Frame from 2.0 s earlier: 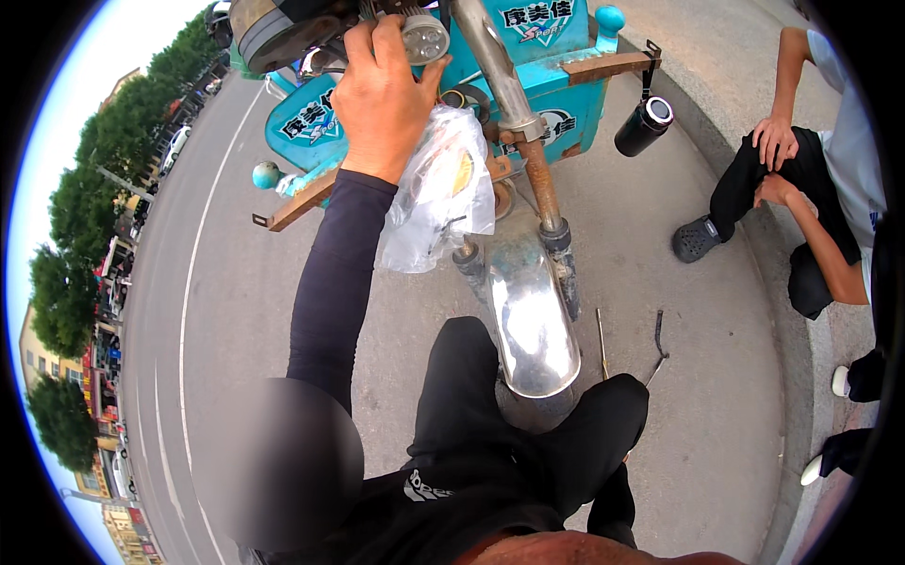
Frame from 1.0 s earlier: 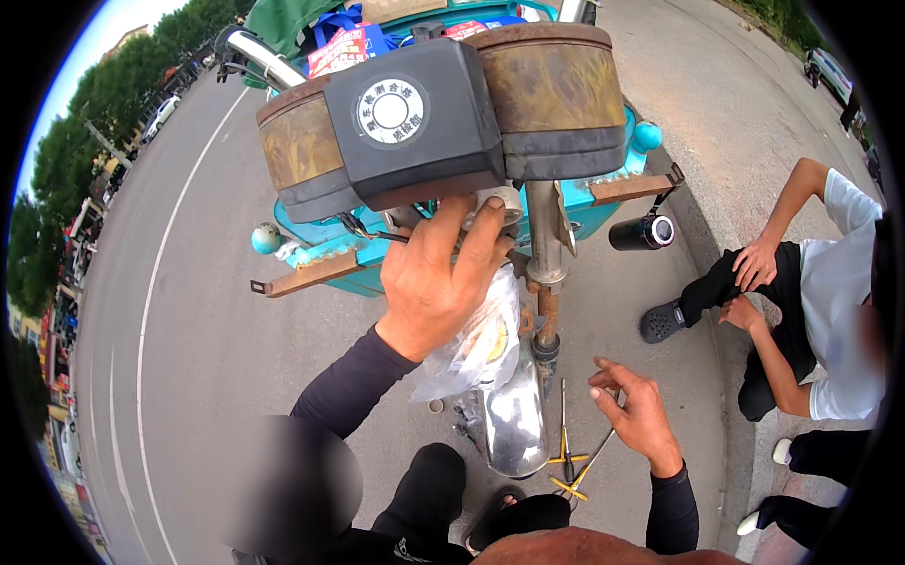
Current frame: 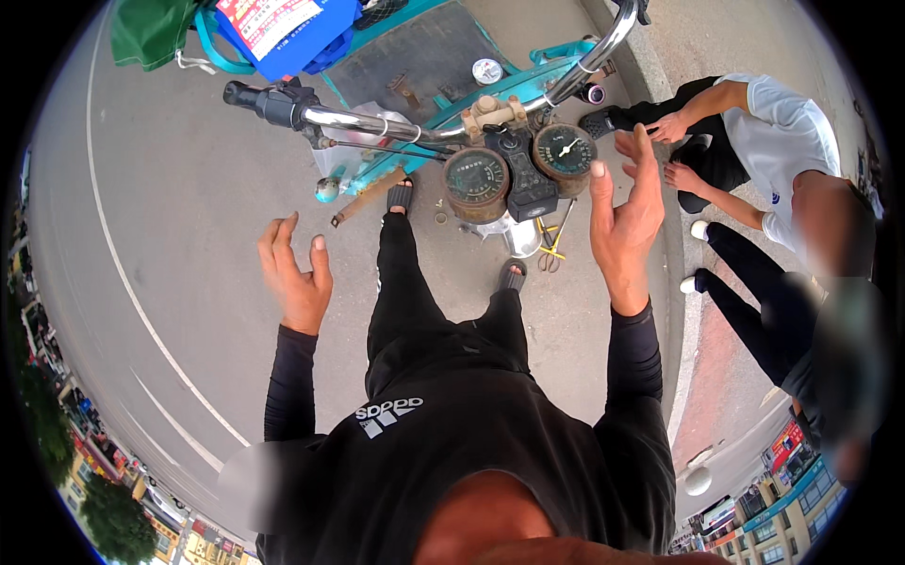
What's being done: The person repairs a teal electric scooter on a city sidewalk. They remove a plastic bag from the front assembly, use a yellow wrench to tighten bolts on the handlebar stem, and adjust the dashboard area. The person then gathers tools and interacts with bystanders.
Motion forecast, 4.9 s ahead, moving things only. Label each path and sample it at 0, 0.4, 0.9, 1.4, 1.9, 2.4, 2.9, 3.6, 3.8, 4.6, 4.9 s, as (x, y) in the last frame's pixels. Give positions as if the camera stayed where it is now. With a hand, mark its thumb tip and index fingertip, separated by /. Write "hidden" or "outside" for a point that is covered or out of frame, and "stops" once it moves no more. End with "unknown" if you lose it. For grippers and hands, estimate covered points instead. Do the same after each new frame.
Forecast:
dark grey plastic cover: hidden outside outside outside outside outside (378, 9) (502, 58) (550, 60) (503, 19) (488, 43)
left hand: (314, 237)/(294, 215) outside outside outside outside outside outside/(356, 5) (460, 24)/(476, 80) (460, 17)/(457, 26) (482, 16)/(497, 20) (468, 42)/(480, 43)
right hand: (593, 163)/(638, 128) (571, 14)/(584, 13) (591, 17)/outside (597, 28)/(606, 2) (585, 22)/outside outside outside (492, 90)/(495, 75) (566, 77)/(552, 64) (529, 50)/(517, 55) (488, 137)/(512, 110)

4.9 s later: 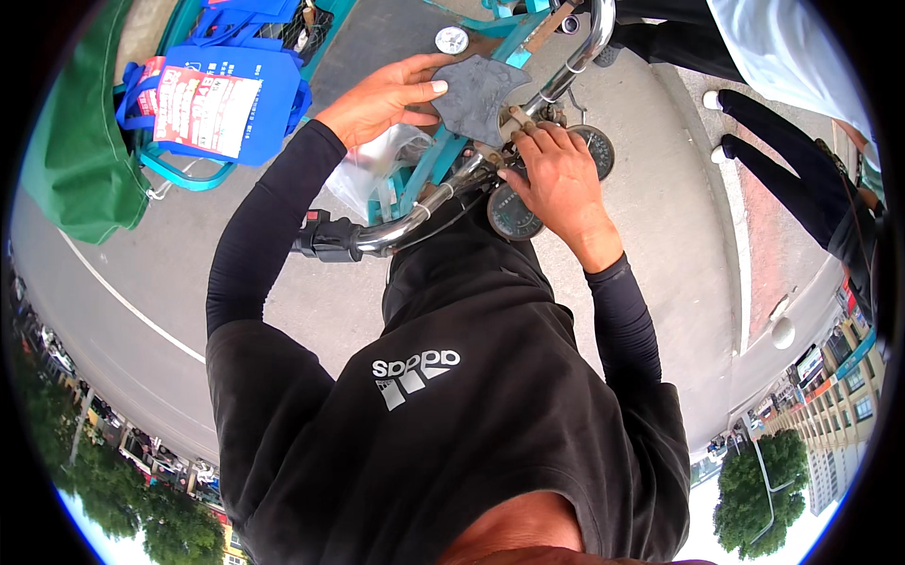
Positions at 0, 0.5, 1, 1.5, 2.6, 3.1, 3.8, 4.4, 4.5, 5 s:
dark grey plastic cover: (478, 96) (477, 104) (496, 127) (505, 136) (504, 147) stops
left hand: (449, 85)/(452, 62) (448, 94)/(453, 82) (470, 112)/(476, 97) (488, 130)/(482, 99) (441, 162)/(427, 134) (363, 198)/(350, 194) (351, 184)/(342, 186) (430, 182)/(402, 175) (429, 176)/(396, 168) (431, 172)/(396, 149)
right hand: (511, 167)/(521, 133) (517, 162)/(518, 151) (541, 188)/(550, 178) (531, 192)/(543, 178) (438, 98)/(440, 75) (420, 123)/(410, 80) (411, 70)/(412, 51) (539, 267)/(544, 257) (554, 285)/(555, 284) (498, 362)/(494, 360)

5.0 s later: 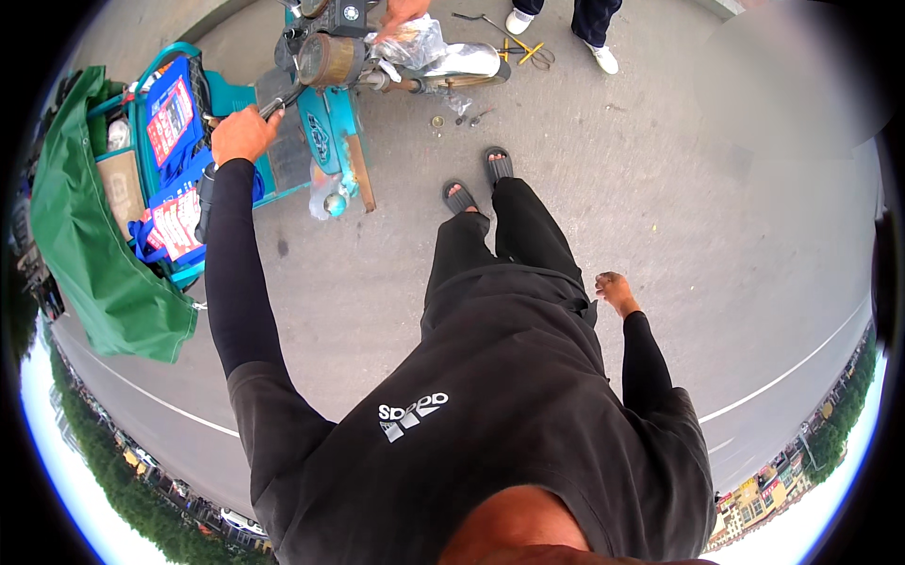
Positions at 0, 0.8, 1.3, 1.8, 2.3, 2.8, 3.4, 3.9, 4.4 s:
clear plastic bag wrapping wires: (410, 45) (406, 44) (397, 45) (397, 54) (413, 44) (373, 53) (369, 49) (400, 35) (405, 37)
left hand: (279, 110)/(253, 121) (260, 123)/(237, 136) (255, 133)/(232, 138) (252, 132)/(230, 138) (256, 132)/(230, 137) stops
right hand: (597, 277)/(595, 279) (429, 44)/(442, 54) (397, 51)/(401, 43) (412, 9)/(412, 1) (407, 37)/(412, 27) (355, 83)/(363, 48) (342, 84)/(344, 56) (394, 41)/(405, 24) (406, 38)/(399, 42)

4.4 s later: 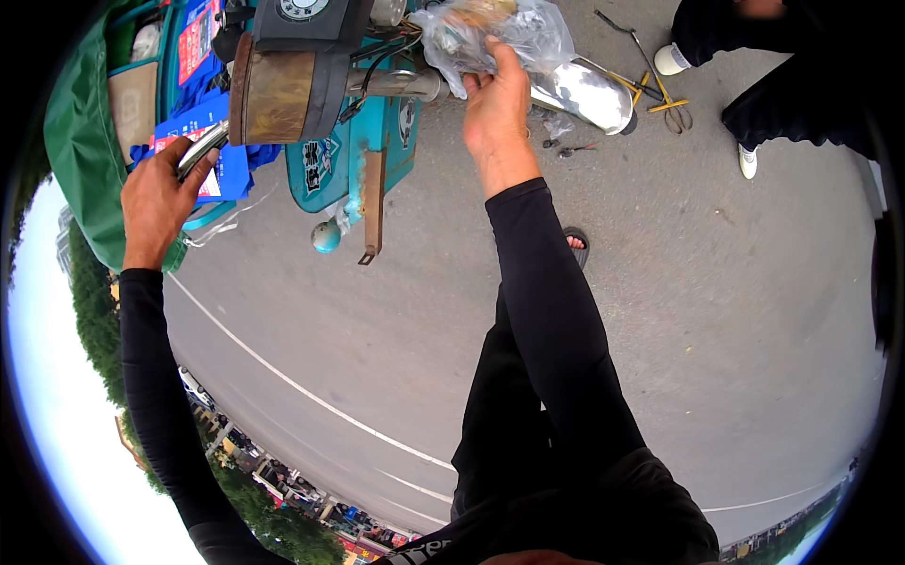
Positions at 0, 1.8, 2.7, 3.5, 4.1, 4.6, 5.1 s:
clear plastic bag wrapping wires: (492, 38) (491, 124) (520, 101) (467, 125) (384, 94) (367, 63) (370, 73)
left hand: (213, 152)/(191, 144) (457, 55)/(464, 54) (430, 49)/(450, 45) (429, 54)/(446, 35) (446, 72)/(440, 56) (373, 197)/(366, 170) (334, 121)/(336, 107)
right hand: (501, 33)/(493, 31) (465, 35)/(473, 52) (430, 32)/(444, 40) (440, 32)/(445, 31) (440, 73)/(425, 21) (345, 122)/(401, 18) (372, 116)/(378, 65)

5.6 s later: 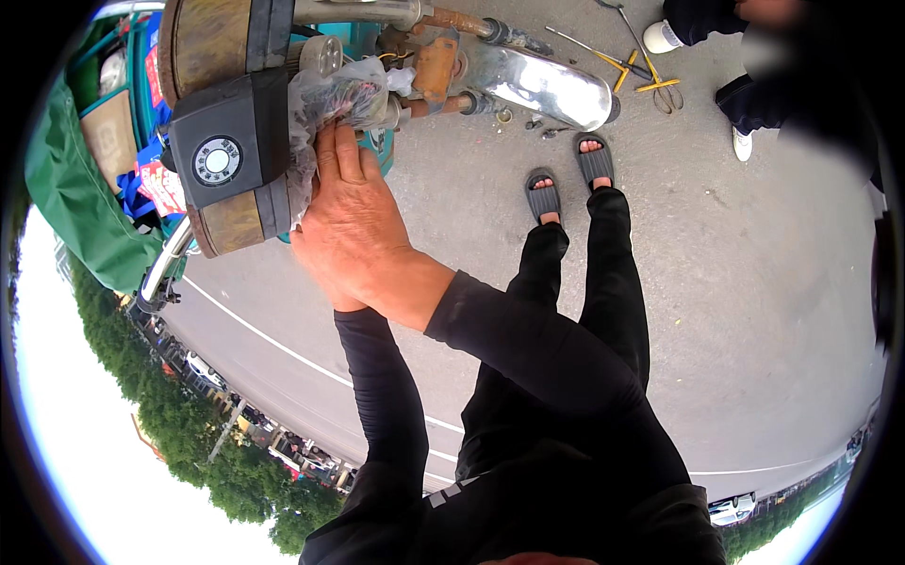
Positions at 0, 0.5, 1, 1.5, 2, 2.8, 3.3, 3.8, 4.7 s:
clear plastic bag wrapping wires: (337, 106) (343, 106) (340, 156) stops
bunch of yellow T-wrenches, screwdriver and scissors: (643, 76) (643, 76) (643, 76) (643, 76) (643, 76) (631, 75) (619, 69) (651, 84) (678, 126)
left hand: (305, 209)/(305, 183) (490, 281)/(487, 260) (523, 295)/(517, 285) (652, 261)/(648, 255) (667, 207)/(659, 192) (689, 220)/(683, 204) (691, 219)/(684, 203) (693, 225)/(687, 211) (689, 222)/(681, 210)
right hand: (313, 216)/(332, 167) (338, 198)/(337, 157) (503, 304)/(500, 288) (674, 177)/(677, 177) (653, 75)/(655, 69) (629, 82)/(632, 73) (603, 59)/(605, 54) (645, 90)/(648, 83) (667, 114)/(669, 106)

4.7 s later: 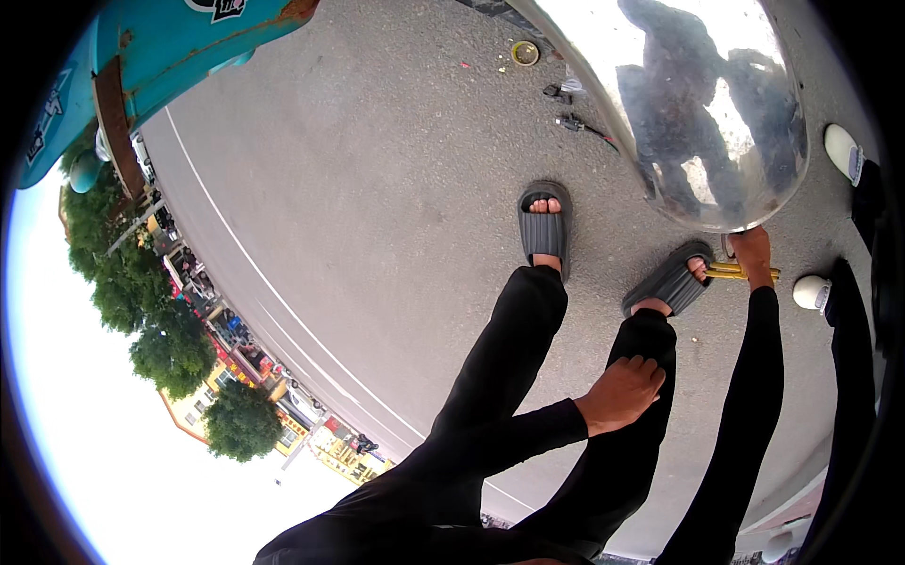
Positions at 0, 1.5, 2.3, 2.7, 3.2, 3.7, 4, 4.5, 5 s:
bunch of yellow T-wrenches, screwdriver and scissors: (738, 266) (661, 367) (545, 562) outside outside outside (575, 562) (586, 556) (574, 556)
tape roll with yellow core: (525, 54) hidden outside outside outside outside hidden outside hidden
left hand: (651, 395)/(655, 373) (519, 136)/(520, 122) (535, 479)/(561, 461) outside outside outside unknown
right hand: (731, 229)/(740, 223) (657, 382)/(653, 373) outside/(550, 547) outside outside (567, 561)/(569, 562) (561, 557)/(562, 556) (582, 548)/(582, 547) (564, 549)/(565, 550)

